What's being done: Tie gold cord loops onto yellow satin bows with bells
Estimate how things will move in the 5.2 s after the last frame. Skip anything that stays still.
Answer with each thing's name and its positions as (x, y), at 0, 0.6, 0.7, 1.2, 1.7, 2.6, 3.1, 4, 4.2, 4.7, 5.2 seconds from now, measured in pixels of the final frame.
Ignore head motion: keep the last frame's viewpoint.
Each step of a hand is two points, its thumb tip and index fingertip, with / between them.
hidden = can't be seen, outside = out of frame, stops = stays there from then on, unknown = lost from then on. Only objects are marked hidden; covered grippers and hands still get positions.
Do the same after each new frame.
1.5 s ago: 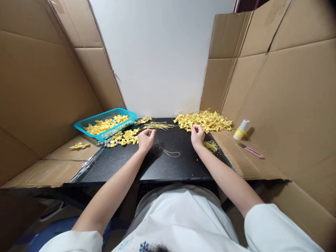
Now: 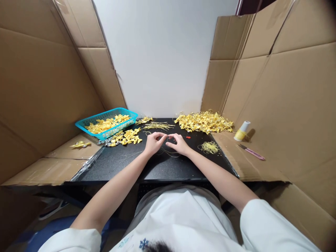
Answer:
long gold cord: (170, 153) (168, 152) (169, 151) (162, 144) (166, 133) (175, 125) (175, 123) (162, 125) (161, 125) (169, 130) (173, 128)
left hand: (166, 136)/(167, 137) (161, 132)/(161, 135) (161, 131)/(161, 134) (155, 113)/(155, 116) (162, 77)/(160, 82) (178, 50)/(177, 53) (175, 40)/(172, 42) (157, 8)/(149, 7) (159, 11)/(152, 8) (164, 28)/(162, 28) (166, 24)/(165, 28)
right hand: (167, 142)/(168, 141) (179, 131)/(185, 138) (183, 128)/(190, 135) (188, 126)/(195, 133) (181, 129)/(186, 136) (172, 136)/(173, 140) (175, 132)/(174, 140) (172, 141)/(178, 144) (174, 138)/(178, 140) (163, 117)/(164, 115) (166, 113)/(171, 109)

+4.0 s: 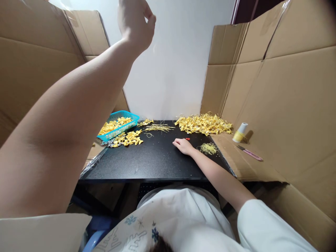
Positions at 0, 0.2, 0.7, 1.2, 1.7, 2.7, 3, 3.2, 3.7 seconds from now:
long gold cord: (162, 126) (161, 126) (168, 131) (172, 129) (162, 119) (163, 129) (169, 131) stops
left hand: (156, 23)/(149, 22) (158, 25)/(152, 23) (163, 38)/(161, 38) (164, 36)/(164, 39) (163, 37)/(162, 41) (159, 33)/(152, 37) (157, 31)/(152, 33) (153, 27)/(149, 24) (156, 27)/(154, 26)
right hand: (172, 142)/(177, 145) (174, 139)/(177, 141) (163, 119)/(163, 116) (166, 115)/(170, 112) (161, 116)/(161, 118) (164, 148)/(168, 153) (173, 156)/(178, 159) (178, 160)/(183, 158) (161, 114)/(164, 108)

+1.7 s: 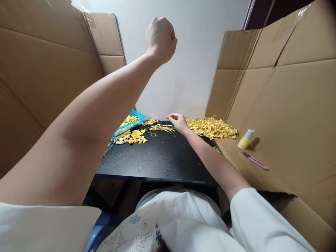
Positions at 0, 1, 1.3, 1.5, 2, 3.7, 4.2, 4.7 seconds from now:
long gold cord: (168, 120) (169, 130) (175, 132) (177, 134) (175, 132) (145, 158) (146, 160) (139, 160)
left hand: (176, 41)/(175, 44) (172, 37)/(166, 40) (171, 35)/(166, 36) (167, 31)/(164, 28) (170, 31)/(169, 30) unknown
right hand: (167, 117)/(167, 119) (168, 148)/(171, 154) (176, 157)/(181, 161) (181, 162)/(186, 161) (168, 115)/(171, 109) (196, 171)/(194, 168) (203, 176)/(199, 173) (181, 166)/(177, 166)

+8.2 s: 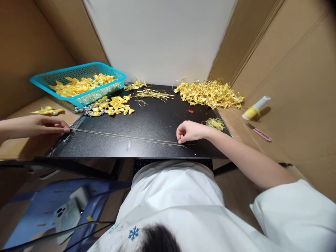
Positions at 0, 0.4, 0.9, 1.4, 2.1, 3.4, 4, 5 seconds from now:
right hand: (181, 143)/(181, 142) (190, 142)/(191, 141) (178, 143)/(185, 139) (187, 142)/(193, 134) (182, 146)/(189, 138) (190, 139)/(195, 133) (183, 155)/(177, 145) (203, 155)/(197, 150)

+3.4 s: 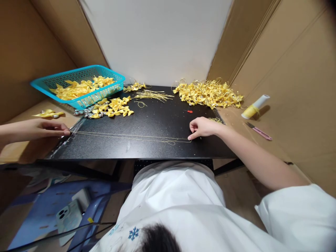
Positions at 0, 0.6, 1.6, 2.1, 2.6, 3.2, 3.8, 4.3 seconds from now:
right hand: (189, 139)/(195, 133) (182, 155)/(176, 145) (203, 155)/(197, 150) (178, 147)/(172, 139) (184, 146)/(178, 138) (193, 145)/(188, 139) (198, 145)/(193, 142) (191, 156)/(185, 149)

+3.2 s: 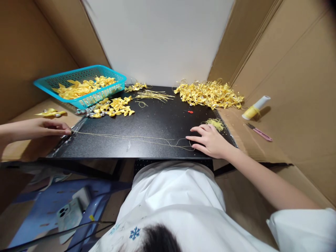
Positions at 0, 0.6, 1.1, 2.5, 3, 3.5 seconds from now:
right hand: (193, 145)/(188, 139) (198, 145)/(193, 143) (191, 156)/(185, 149) (202, 147)/(195, 140) (194, 151)/(186, 137) (197, 150)/(190, 137)

